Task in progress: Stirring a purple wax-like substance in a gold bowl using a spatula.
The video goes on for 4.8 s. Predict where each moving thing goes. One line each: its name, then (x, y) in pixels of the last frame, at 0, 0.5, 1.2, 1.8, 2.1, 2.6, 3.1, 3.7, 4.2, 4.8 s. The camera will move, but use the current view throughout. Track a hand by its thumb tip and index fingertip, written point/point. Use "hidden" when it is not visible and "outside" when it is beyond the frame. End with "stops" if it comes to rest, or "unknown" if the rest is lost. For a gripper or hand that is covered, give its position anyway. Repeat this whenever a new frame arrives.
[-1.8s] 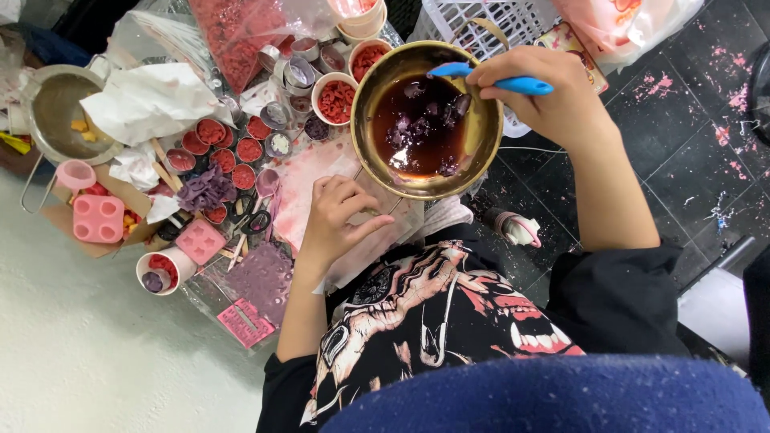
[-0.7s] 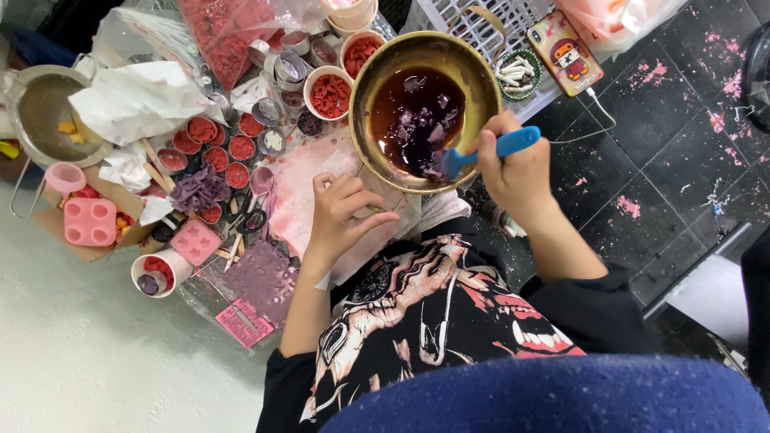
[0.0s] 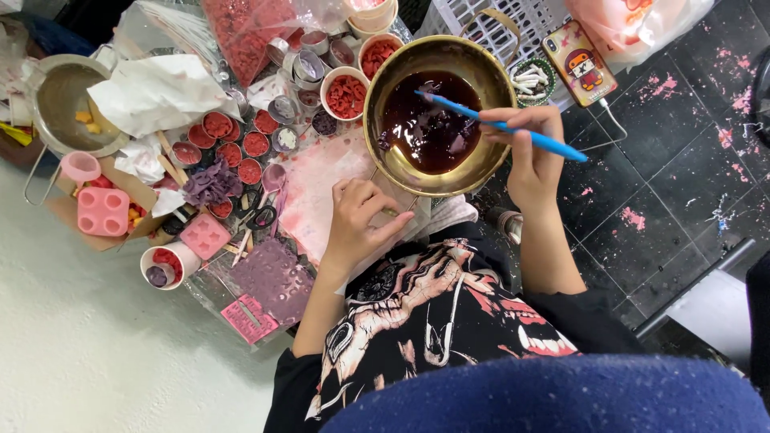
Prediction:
blue silicone spatula: (499, 124) (482, 143) (480, 156) (497, 139) (503, 131) (520, 138) (535, 123) (516, 95) (515, 89) (458, 87)
left hand: (410, 217)/(393, 213) (407, 219)/(390, 216) (404, 219)/(388, 216) (406, 221)/(388, 220) (406, 221)/(388, 221) (405, 221)/(387, 221) (396, 206)/(381, 193) (385, 207)/(368, 194) stops
right hand: (519, 124)/(519, 120) (508, 141)/(500, 149) (481, 143)/(485, 157) (516, 120)/(509, 142) (525, 112)/(505, 130) (521, 132)/(520, 153) (522, 114)/(541, 115) (504, 89)/(525, 86) (508, 77)/(520, 76) (444, 84)/(456, 79)

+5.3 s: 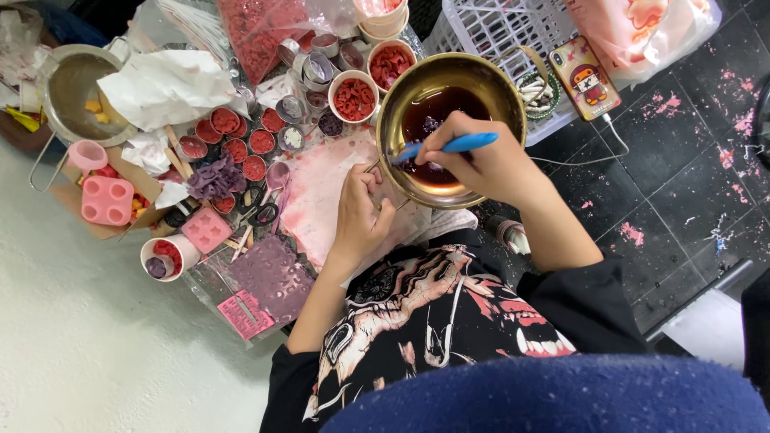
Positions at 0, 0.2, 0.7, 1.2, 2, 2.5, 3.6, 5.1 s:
blue silicone spatula: (443, 147) (471, 120) (460, 130) (462, 157) (477, 166) (502, 159) (516, 153) (529, 131)
left hand: (387, 201)/(373, 189) (388, 202)/(373, 191) (388, 202)/(375, 189) (387, 197)/(374, 187) (414, 202)/(380, 196) (413, 200)/(378, 198) (414, 207)/(380, 199) (412, 222)/(382, 205)
right hand: (429, 156)/(437, 150) (465, 119)/(463, 116) (461, 130)/(454, 132) (456, 157)/(456, 166) (487, 173)/(471, 174) (507, 160)/(493, 177) (509, 135)/(498, 145) (538, 136)/(552, 123)

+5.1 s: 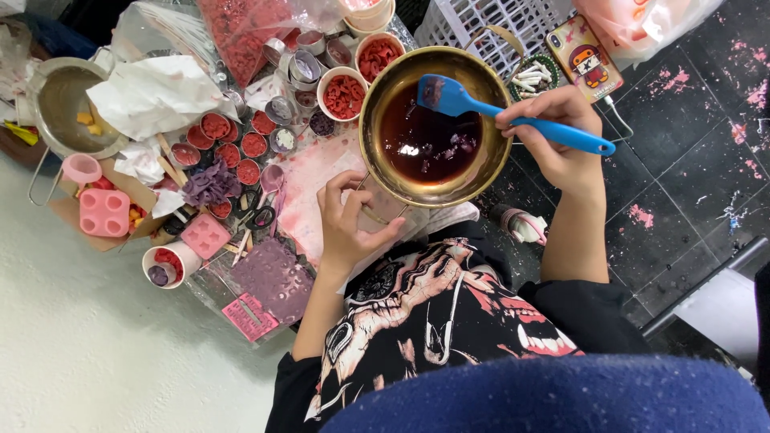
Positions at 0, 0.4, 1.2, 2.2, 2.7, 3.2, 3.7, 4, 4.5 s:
blue silicone spatula: (513, 118) (500, 135) (528, 118) (518, 122) (482, 158) (496, 162) (499, 132) (506, 131) (528, 129)
left hand: (402, 218)/(370, 203) (417, 171)/(410, 133) (401, 209)/(384, 201) (405, 205)/(382, 216) (407, 209)/(387, 217) (406, 210)/(387, 218) (406, 211)/(391, 220) (409, 212)/(391, 223) (424, 229)/(412, 225)
right hand: (522, 122)/(535, 108) (504, 140)/(509, 138) (539, 119)/(558, 106) (517, 122)/(527, 113) (507, 138)/(510, 139) (532, 163)/(519, 179) (568, 141)/(539, 155) (566, 122)/(541, 151) (575, 120)/(568, 127)

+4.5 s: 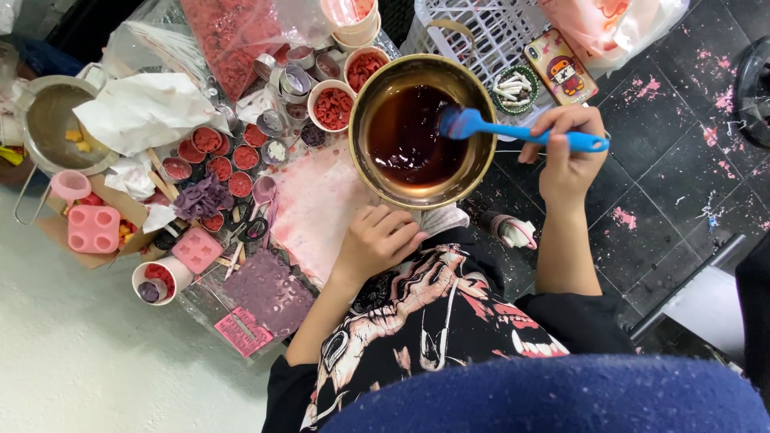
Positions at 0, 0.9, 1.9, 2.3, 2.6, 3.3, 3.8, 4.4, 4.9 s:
blue silicone spatula: (522, 133) (492, 111) (502, 100) (481, 85) (491, 91) (497, 91) (488, 91) (488, 85) (508, 101)
left hand: (424, 232)/(412, 229) (427, 231)/(413, 232) (419, 226)/(403, 236) (413, 227)/(395, 238) stops
right hand: (567, 124)/(561, 131) (506, 112)/(515, 100) (503, 102)/(523, 99) (487, 87)/(501, 87) (492, 85)/(515, 77) (489, 87)/(519, 79) (485, 86)/(506, 79) (494, 81)/(505, 78) (512, 96)/(535, 89)

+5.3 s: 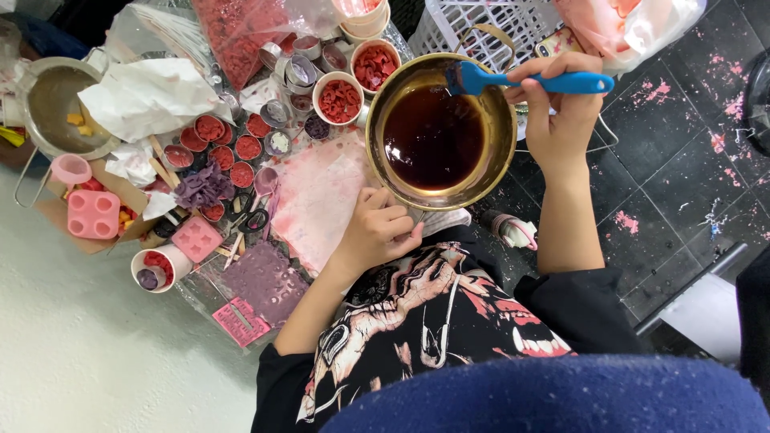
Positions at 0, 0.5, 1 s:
blue silicone spatula: (526, 81) (527, 72) (527, 54)
right hand: (528, 76)/(551, 70) (532, 67)/(549, 67) (536, 43)/(556, 39)

